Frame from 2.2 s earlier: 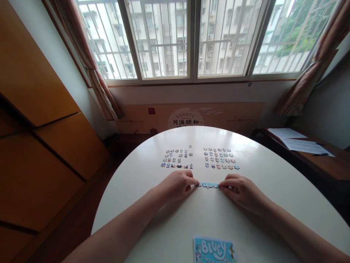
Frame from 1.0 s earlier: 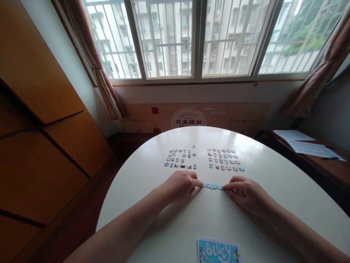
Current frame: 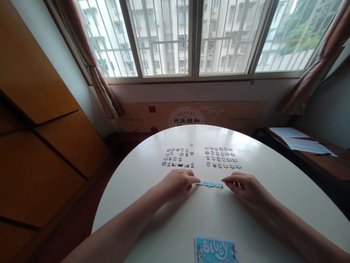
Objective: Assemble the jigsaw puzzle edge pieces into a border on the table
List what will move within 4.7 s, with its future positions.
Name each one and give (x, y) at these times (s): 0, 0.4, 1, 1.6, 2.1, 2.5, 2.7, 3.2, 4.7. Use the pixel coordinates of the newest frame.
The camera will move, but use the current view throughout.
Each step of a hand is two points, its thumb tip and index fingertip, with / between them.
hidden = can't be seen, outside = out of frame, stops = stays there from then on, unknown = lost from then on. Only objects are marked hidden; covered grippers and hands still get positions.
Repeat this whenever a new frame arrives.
left hand: (189, 183)/(200, 185) (179, 172)/(188, 178) (186, 183)/(195, 187) (195, 185)/(201, 188) (187, 178)/(199, 179) (181, 172)/(189, 178) (182, 173)/(188, 178) (160, 154)/(165, 157) (144, 150)/(148, 147)
right hand: (227, 182)/(222, 183) (238, 169)/(234, 167) (225, 185)/(219, 183) (223, 190)/(214, 186) (225, 187)/(216, 182) (228, 183)/(222, 180) (229, 183)/(222, 181) (230, 179)/(224, 179) (230, 179)/(224, 179)

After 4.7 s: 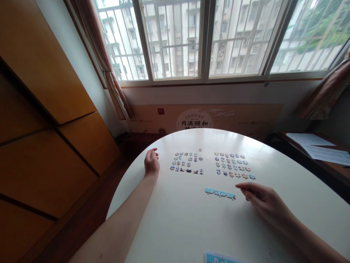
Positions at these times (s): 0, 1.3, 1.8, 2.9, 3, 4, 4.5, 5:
left hand: (154, 153)/(158, 150) (164, 161)/(172, 157) (165, 162)/(174, 158) (165, 162)/(174, 158) (165, 162)/(174, 158) (174, 159)/(178, 155) (193, 172)/(197, 173) (210, 200)/(209, 198)
right hand: (242, 190)/(236, 189) (241, 190)/(235, 189) (242, 190)/(236, 190) (242, 191)/(235, 189) (242, 190)/(235, 189) (243, 189)/(236, 187) (242, 195)/(234, 192) (237, 198)/(229, 195)

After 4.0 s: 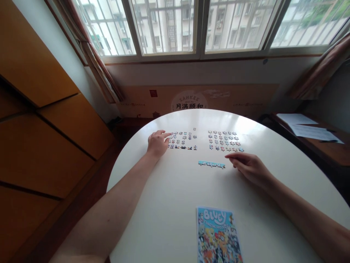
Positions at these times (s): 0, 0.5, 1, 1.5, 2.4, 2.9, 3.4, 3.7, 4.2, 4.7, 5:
left hand: (167, 139)/(171, 135) (186, 149)/(190, 149) (201, 171)/(201, 170) (201, 170)/(200, 164) (200, 165)/(200, 164) (201, 168)/(196, 171) (196, 175)/(189, 177) (196, 175)/(188, 177) (196, 174)/(188, 176) (191, 150)/(184, 158) (193, 151)/(184, 159)
right hand: (231, 160)/(225, 160) (230, 165)/(223, 164) (225, 168)/(219, 167) (225, 166)/(218, 161) (225, 166)/(218, 160) (229, 161)/(222, 158) (226, 164)/(220, 161) (229, 164)/(220, 160) (233, 163)/(223, 161) (239, 158)/(229, 157) (240, 158)/(231, 156)

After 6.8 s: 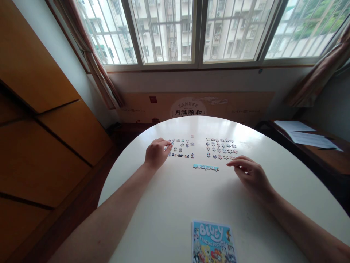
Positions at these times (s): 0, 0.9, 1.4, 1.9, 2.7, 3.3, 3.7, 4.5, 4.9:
left hand: (170, 145)/(171, 146) (175, 137)/(176, 139) (177, 141)/(179, 142) (182, 145)/(183, 144) (182, 146)/(182, 144) (182, 146)/(182, 144) (171, 145)/(172, 144) (165, 152)/(164, 150) (168, 153)/(165, 151)

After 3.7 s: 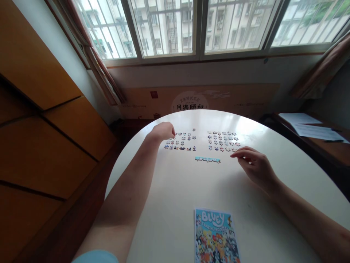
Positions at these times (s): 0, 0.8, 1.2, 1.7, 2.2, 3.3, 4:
left hand: (172, 138)/(174, 137) (167, 145)/(166, 143) (169, 146)/(167, 144) (172, 148)/(170, 146) (188, 148)/(190, 146) (192, 150)/(192, 148) (160, 114)/(161, 116)

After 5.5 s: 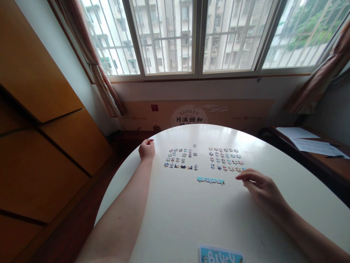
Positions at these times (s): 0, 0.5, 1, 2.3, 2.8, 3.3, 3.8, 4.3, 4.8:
left hand: (151, 143)/(153, 141) (154, 140)/(156, 139) (162, 139)/(162, 139) (182, 149)/(180, 148) (174, 140)/(174, 141) (159, 141)/(161, 141) (160, 141)/(161, 142) (159, 142)/(161, 142) (156, 146)/(161, 143)

